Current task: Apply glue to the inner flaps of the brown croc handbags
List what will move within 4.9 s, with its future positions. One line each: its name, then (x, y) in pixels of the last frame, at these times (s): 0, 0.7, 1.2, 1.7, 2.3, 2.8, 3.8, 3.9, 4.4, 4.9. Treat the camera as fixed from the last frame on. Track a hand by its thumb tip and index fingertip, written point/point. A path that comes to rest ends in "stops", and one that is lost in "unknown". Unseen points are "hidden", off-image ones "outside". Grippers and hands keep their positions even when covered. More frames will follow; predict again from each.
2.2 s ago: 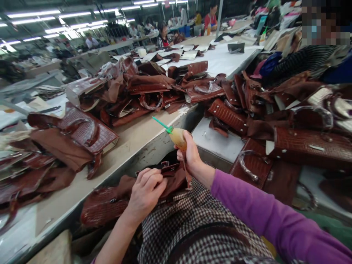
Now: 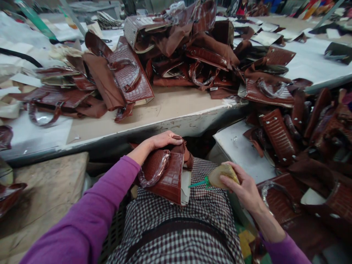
glue squeeze bottle with green nozzle: (222, 177) (225, 177) (223, 180) (223, 179) (222, 182) (221, 187) (226, 181) (224, 179) (227, 178) (224, 178)
brown croc handbag: (165, 173) (166, 174) (166, 174) (166, 174) (166, 175) (167, 174) (161, 173) (161, 173) (157, 177) (152, 178)
left hand: (184, 144)/(183, 148) (185, 145)/(184, 149) (185, 145)/(184, 149) (185, 145)/(184, 149) (185, 146)/(185, 149) (186, 146)/(185, 149) (174, 164)/(177, 166) (173, 165)/(175, 167) (170, 176)/(174, 175) (162, 177)/(167, 177)
right hand: (221, 176)/(222, 166) (224, 178)/(227, 167) (223, 180)/(225, 169) (222, 179)/(224, 169) (220, 181)/(221, 171) (221, 186)/(222, 175) (227, 180)/(229, 172) (224, 178)/(227, 170) stops

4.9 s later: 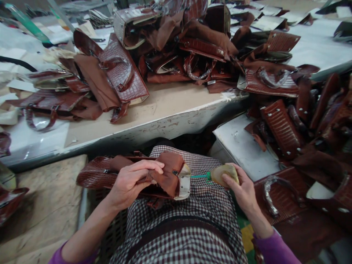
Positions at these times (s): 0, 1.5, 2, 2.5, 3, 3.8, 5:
glue squeeze bottle with green nozzle: (223, 175) (218, 177) (219, 178) (217, 177) (223, 184) (221, 196) (222, 201)
brown croc handbag: (147, 179) (140, 186) (137, 190) (137, 190) (137, 192) (140, 190) (142, 188)
left hand: (157, 177)/(162, 177) (154, 194)/(156, 191) (153, 203)/(159, 197) (152, 204)/(159, 197) (153, 210)/(158, 202) (155, 210)/(158, 202) (157, 205)/(160, 196)
right hand: (223, 174)/(227, 166) (217, 176)/(219, 168) (218, 178)/(222, 168) (217, 175)/(219, 168) (223, 180)/(222, 176) (220, 191)/(219, 188) (221, 195)/(219, 190)

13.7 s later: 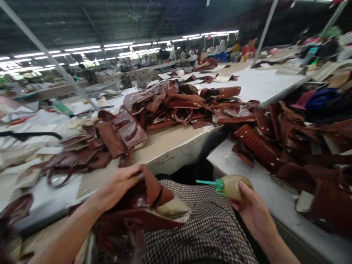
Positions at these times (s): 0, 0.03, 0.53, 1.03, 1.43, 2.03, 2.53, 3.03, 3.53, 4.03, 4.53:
glue squeeze bottle with green nozzle: (235, 188) (235, 188) (236, 203) (227, 204) (222, 199) (217, 201) (216, 196) (216, 203) (217, 197) (222, 214) (216, 198)
brown croc handbag: (142, 214) (143, 212) (168, 220) (166, 228) (168, 226) (165, 228) (165, 225) (167, 223) stops
left hand: (151, 178)/(147, 184) (151, 178)/(147, 184) (181, 185)/(174, 188) (177, 188)/(168, 192) (180, 188)/(170, 190) (176, 189)/(168, 191) (176, 186)/(169, 190) stops
right hand: (239, 182)/(232, 179) (239, 184)/(233, 180) (237, 198)/(233, 190) (227, 202)/(225, 192) (219, 203)/(218, 183) (212, 207)/(211, 186) (214, 198)/(216, 184) (214, 205)/(212, 190) (215, 201)/(215, 185) (220, 217)/(217, 200) (214, 199)/(216, 186)

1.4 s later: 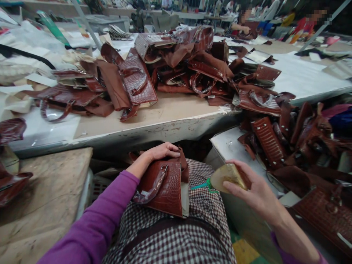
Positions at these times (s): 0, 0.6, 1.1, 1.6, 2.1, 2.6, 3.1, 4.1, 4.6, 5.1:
glue squeeze bottle with green nozzle: (227, 178) (222, 179) (219, 174) (217, 180) (219, 175) (219, 190) (217, 176) (220, 189) (222, 186) (235, 187)
brown croc handbag: (164, 186) (160, 186) (160, 183) (162, 183) (163, 182) (164, 181) (163, 181) (164, 181) (164, 181) (160, 179)
left hand: (182, 157)/(171, 156) (178, 157)/(169, 157) (178, 154)/(169, 155) (178, 154)/(169, 156) (180, 155)/(171, 156) (179, 155)/(172, 156) (179, 155)/(171, 156) (179, 155)/(171, 156) (180, 155)/(172, 157) (175, 150)/(168, 154)
right hand: (223, 181)/(225, 164) (217, 183)/(219, 164) (218, 175)/(221, 163) (215, 181)/(215, 168) (217, 178)/(219, 164) (217, 192)/(217, 177) (216, 176)/(219, 165) (219, 190)/(220, 177) (222, 188)/(224, 175) (236, 186)/(232, 175)

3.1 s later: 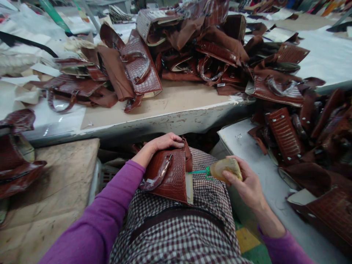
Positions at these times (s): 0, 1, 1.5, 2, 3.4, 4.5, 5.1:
glue squeeze bottle with green nozzle: (224, 170) (228, 184) (230, 181) (244, 183) (219, 172) (218, 176) (219, 183)
brown croc handbag: (168, 173) (169, 173) (170, 173) (165, 172) (156, 161) (150, 165) (143, 173)
left hand: (185, 148)/(176, 149) (185, 147)/(176, 149) (186, 148)/(177, 149) (180, 143)/(173, 146) (168, 154)/(174, 155) (161, 164)/(170, 165) (155, 179)/(167, 177)
right hand: (224, 171)/(227, 159) (227, 185)/(228, 171) (230, 183)/(233, 170) (246, 182)/(241, 170) (219, 170)/(222, 165) (218, 174)/(220, 168) (218, 178)/(220, 175)

